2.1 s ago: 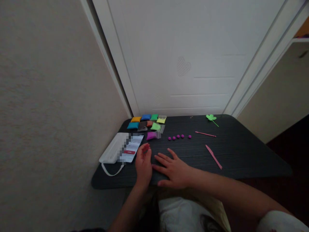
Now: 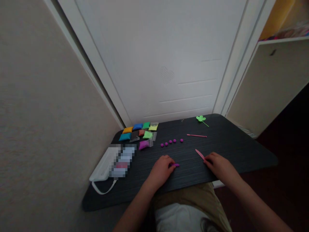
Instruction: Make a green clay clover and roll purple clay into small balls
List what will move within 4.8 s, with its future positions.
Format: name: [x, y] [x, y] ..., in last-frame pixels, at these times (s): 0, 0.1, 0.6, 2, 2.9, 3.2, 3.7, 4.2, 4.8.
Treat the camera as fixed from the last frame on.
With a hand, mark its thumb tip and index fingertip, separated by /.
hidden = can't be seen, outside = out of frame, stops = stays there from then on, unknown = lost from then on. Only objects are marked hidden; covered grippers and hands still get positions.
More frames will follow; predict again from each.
pink plastic clay knife: [203, 157] [202, 156] [176, 160] [173, 165] [169, 168] [170, 170] [209, 154] [207, 154] [211, 157]
short purple clay roll: [176, 166] [175, 164] [170, 164] [168, 165] [154, 164] [149, 163] [149, 163] [149, 163] [153, 165]
left hand: [175, 165]/[177, 165] [174, 165]/[175, 164] [171, 165]/[171, 165] [169, 166]/[169, 167] [160, 166]/[161, 158] [168, 167]/[172, 165] [169, 168]/[172, 163] [172, 172]/[174, 165] [156, 165]/[158, 164]
right hand: [205, 160]/[206, 161] [205, 157]/[206, 161] [183, 163]/[181, 163] [177, 168]/[177, 169] [175, 171]/[172, 169] [174, 172]/[170, 169] [213, 159]/[210, 153] [204, 158]/[204, 150] [169, 167]/[167, 168]

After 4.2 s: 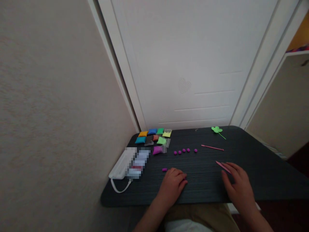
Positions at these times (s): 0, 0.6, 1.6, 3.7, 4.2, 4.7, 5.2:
short purple clay roll: [164, 170] [169, 172] [179, 173] [161, 170] stops
small purple clay lump: hidden hidden [207, 167] hidden hidden [180, 186] [179, 186]
left hand: [186, 182]/[189, 175] [171, 173]/[172, 172] [180, 174]/[181, 172] [164, 156]/[169, 144] [164, 161]/[168, 148] [161, 163]/[165, 148] [160, 164]/[165, 148]
right hand: [222, 173]/[221, 164] [184, 177]/[182, 178] [204, 164]/[204, 161] [169, 174]/[165, 146] [178, 170]/[173, 148] [195, 174]/[184, 150] [193, 181]/[182, 154]

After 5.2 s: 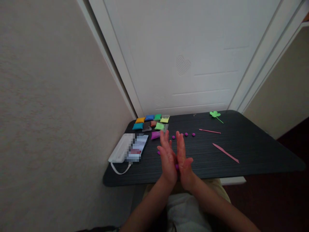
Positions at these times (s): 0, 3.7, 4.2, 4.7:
right hand: [191, 161]/[180, 136] [171, 169]/[172, 139] [174, 177]/[168, 142] [175, 165]/[170, 138]

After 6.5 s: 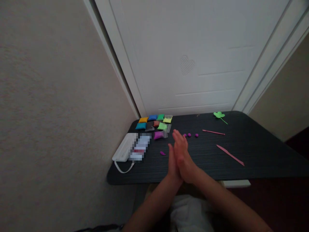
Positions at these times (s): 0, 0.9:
left hand: [170, 144]/[176, 135] [161, 147]/[168, 132]
right hand: [179, 161]/[173, 136] [189, 162]/[180, 138]

